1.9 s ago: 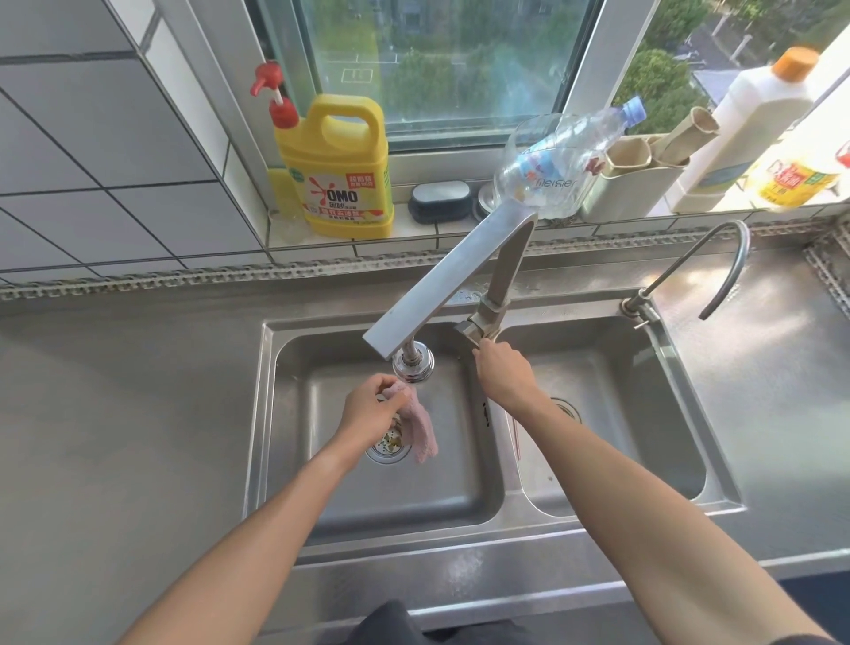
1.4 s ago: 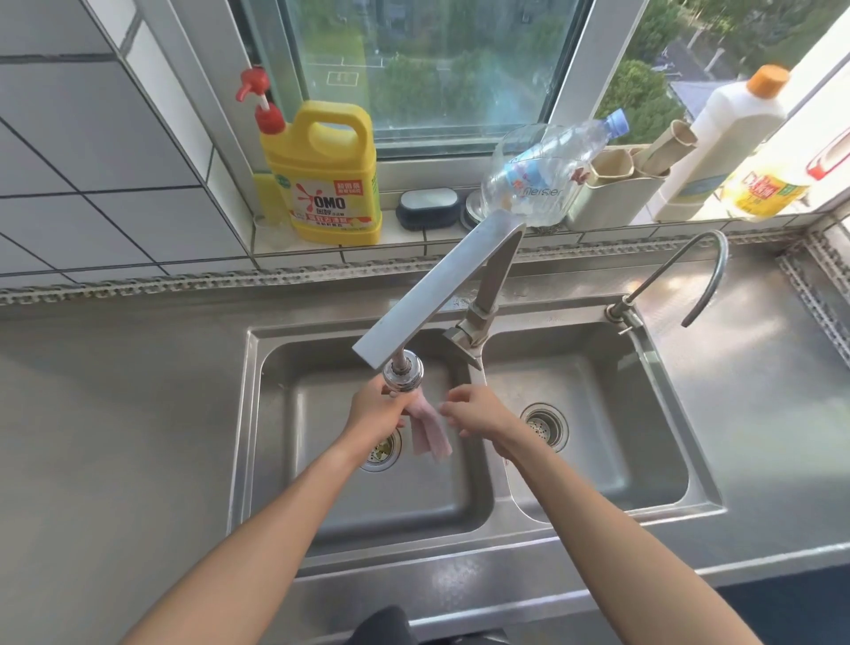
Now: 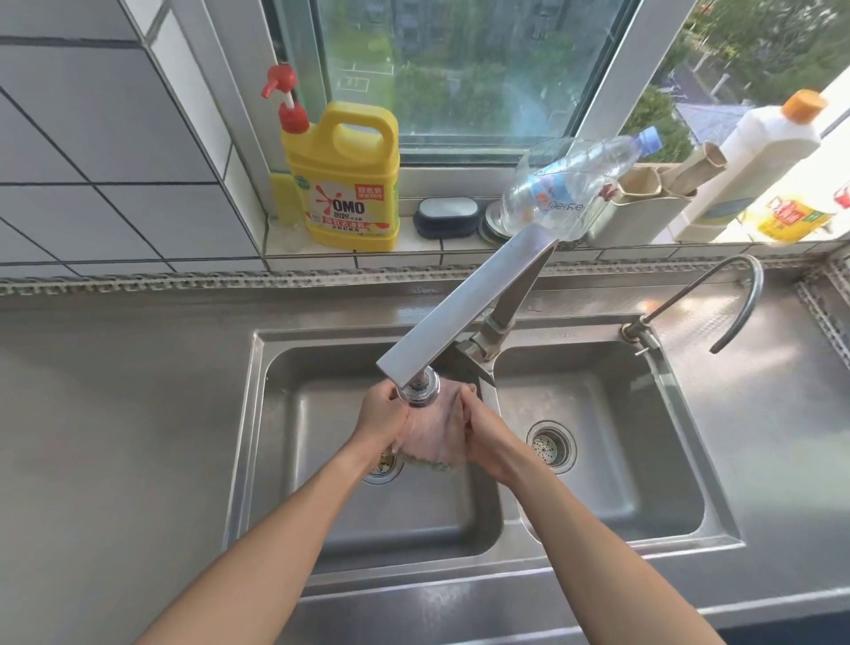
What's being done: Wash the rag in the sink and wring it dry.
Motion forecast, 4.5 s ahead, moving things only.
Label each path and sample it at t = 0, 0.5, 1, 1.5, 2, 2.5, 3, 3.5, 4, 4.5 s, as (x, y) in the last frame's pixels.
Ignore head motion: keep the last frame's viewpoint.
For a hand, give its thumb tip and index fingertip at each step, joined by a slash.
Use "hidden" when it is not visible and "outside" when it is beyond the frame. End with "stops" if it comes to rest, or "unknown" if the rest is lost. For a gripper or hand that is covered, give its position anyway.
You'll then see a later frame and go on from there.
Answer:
pink rag: (434, 428) (387, 413) (393, 409) (447, 396) (445, 390) (376, 402) (406, 447) (401, 440) (420, 435) (428, 430)
left hand: (415, 393)/(421, 394) (356, 377)/(368, 387) (359, 375)/(373, 385) (407, 376)/(419, 375) (409, 362)/(416, 361) (339, 371)/(359, 377) (405, 387)/(407, 397) (403, 378)/(406, 379) (424, 382)/(430, 392) (431, 386)/(437, 394)
right hand: (461, 383)/(434, 399) (405, 387)/(394, 394) (414, 375)/(403, 386) (468, 355)/(452, 366) (462, 348)/(442, 353) (405, 386)/(397, 388) (396, 392)/(407, 412) (407, 399)/(406, 411) (422, 381)/(427, 399) (437, 363)/(445, 380)

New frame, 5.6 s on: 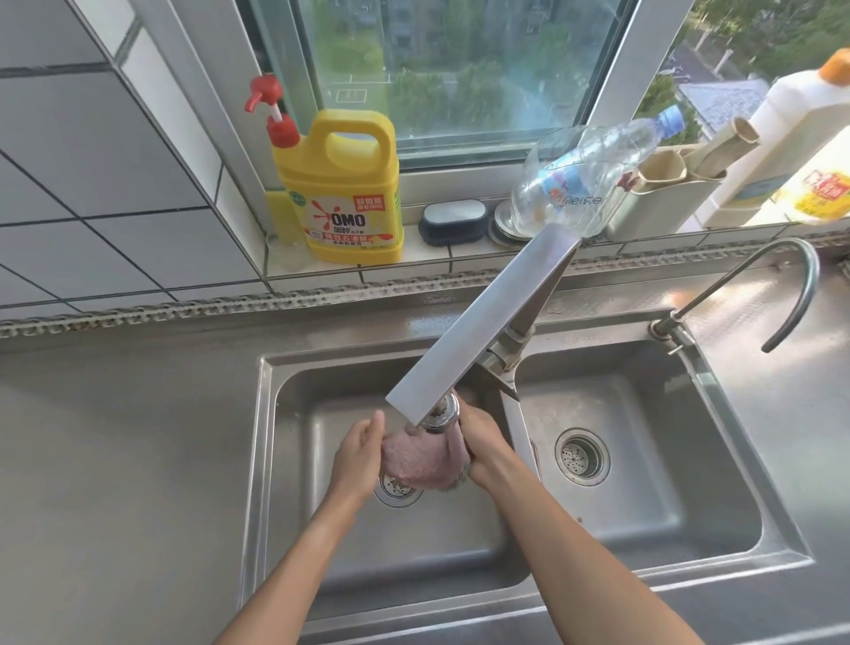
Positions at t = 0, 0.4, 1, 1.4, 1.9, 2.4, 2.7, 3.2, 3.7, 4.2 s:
pink rag: (425, 456) (421, 465) (408, 454) (410, 429) (416, 441) (441, 462) (434, 458) (421, 451) (431, 450) hidden
left hand: (382, 415)/(394, 432) (414, 425)/(407, 426) (369, 412)/(371, 434) (398, 387)/(405, 394) (407, 399)/(410, 403) (443, 415)/(449, 419) (424, 396)/(424, 402) (419, 394)/(429, 398) (434, 390)/(434, 399) (423, 389)/(429, 389)
right hand: (439, 398)/(423, 412) (419, 413)/(411, 428) (431, 416)/(423, 428) (442, 382)/(437, 387) (422, 390)/(425, 395) (435, 393)/(446, 412) (427, 418)/(424, 420) (428, 418)/(421, 411) (440, 408)/(448, 437) (419, 413)/(408, 404)

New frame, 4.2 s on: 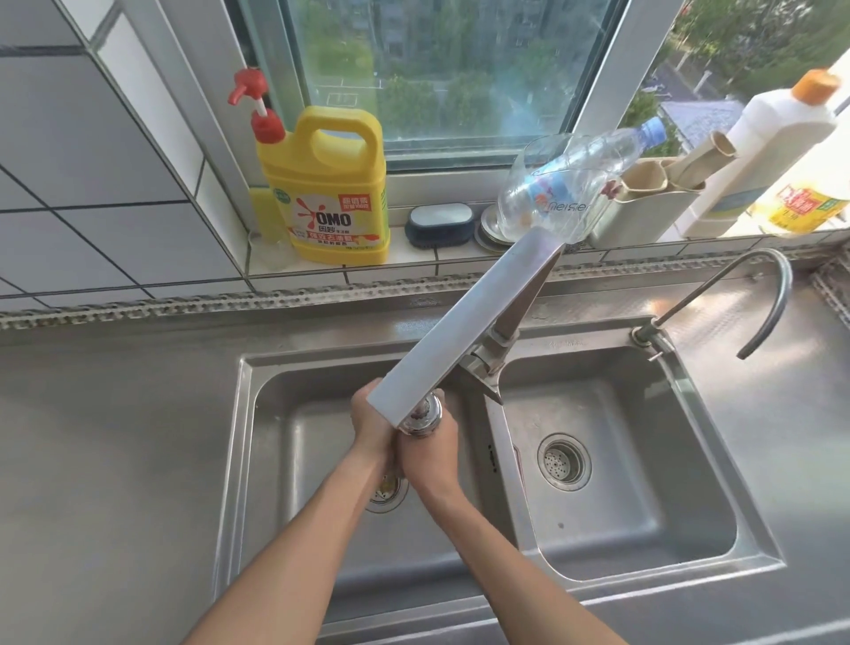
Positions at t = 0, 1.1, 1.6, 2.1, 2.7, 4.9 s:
pink rag: hidden hidden (413, 446) (413, 474) (392, 461) (424, 464)
left hand: (406, 392)/(413, 392) (410, 394)/(408, 399) (382, 415)/(391, 438) (410, 432)/(412, 445) (368, 420)/(383, 429) (426, 403)/(413, 408)
right hand: (402, 417)/(390, 407) (407, 421)/(407, 415) (436, 383)/(440, 402) (403, 410)/(398, 422) (407, 421)/(393, 429) (425, 402)/(428, 413)

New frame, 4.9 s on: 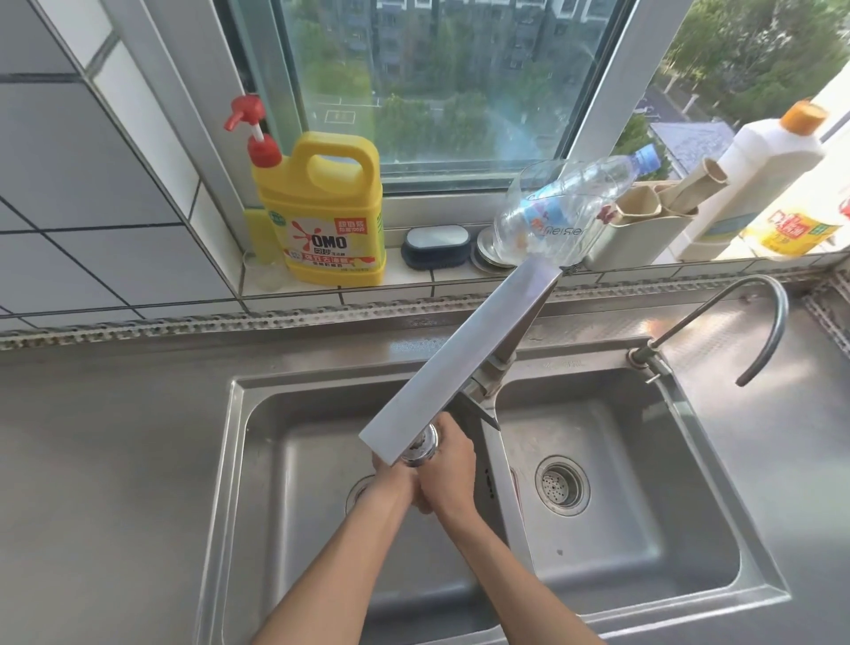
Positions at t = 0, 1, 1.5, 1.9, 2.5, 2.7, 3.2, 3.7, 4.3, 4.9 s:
pink rag: (418, 492) (408, 491) (402, 491) (414, 492) (397, 486) (415, 484) (403, 489) (424, 487) (384, 496) (388, 498)
left hand: (421, 428)/(407, 432) (420, 432)/(407, 437) (420, 424)/(409, 442) (425, 439)/(407, 454) (419, 419)/(410, 437) (432, 429)/(417, 440) (425, 432)/(410, 439) (382, 430)/(388, 446) (374, 434)/(399, 450) (395, 434)/(394, 441)
right hand: (420, 427)/(423, 439) (410, 461)/(407, 462) (406, 447)/(403, 449) (427, 418)/(430, 448) (410, 456)/(407, 457) (430, 409)/(436, 437) (414, 432)/(419, 446) (421, 409)/(404, 429) (399, 449)/(376, 467) (390, 452)/(391, 467)

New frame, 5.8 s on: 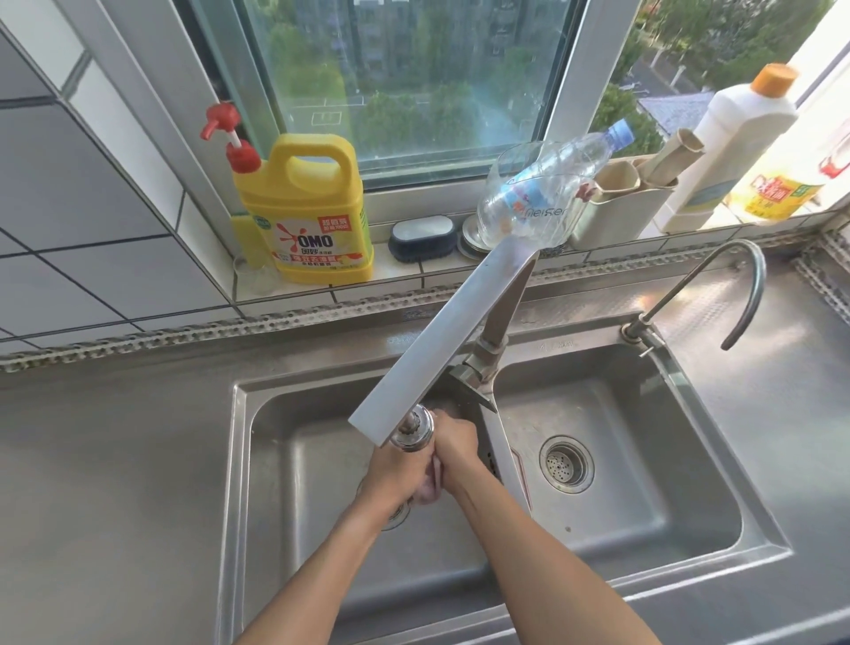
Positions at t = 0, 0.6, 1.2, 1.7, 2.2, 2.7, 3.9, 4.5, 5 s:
pink rag: (429, 479) (406, 478) (408, 482) (395, 495) (426, 490) (417, 471) (370, 530) (377, 537) (315, 567)
left hand: (436, 428)/(427, 447) (374, 448)/(370, 439) (402, 431)/(410, 436) (408, 433)/(396, 448) (430, 421)/(430, 442) (382, 432)/(409, 441) (334, 467)/(367, 486) (303, 465)/(337, 480) (300, 471)/(338, 471)
right hand: (430, 414)/(420, 430) (411, 462)/(407, 464) (430, 430)/(402, 448) (400, 452)/(402, 468) (427, 414)/(426, 436) (437, 410)/(433, 440) (440, 471)/(447, 489) (336, 533)/(351, 545) (281, 575)/(286, 601)

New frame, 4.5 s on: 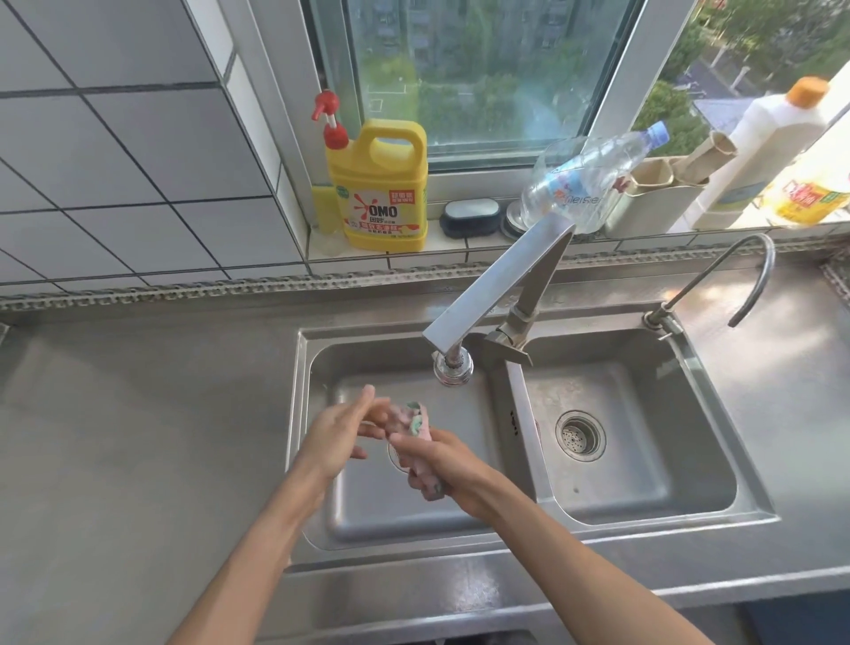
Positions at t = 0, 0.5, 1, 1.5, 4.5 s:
pink rag: (421, 450) (380, 451) (390, 430) hidden (367, 404)
left hand: (369, 384)/(392, 402) (375, 378)/(398, 389) (397, 381)/(392, 390) (384, 415)/(392, 426) (366, 390)/(370, 390)
right hand: (390, 440)/(399, 455) (357, 452)/(357, 473) (397, 445)/(396, 440) (407, 460)/(403, 456) (373, 402)/(384, 452)

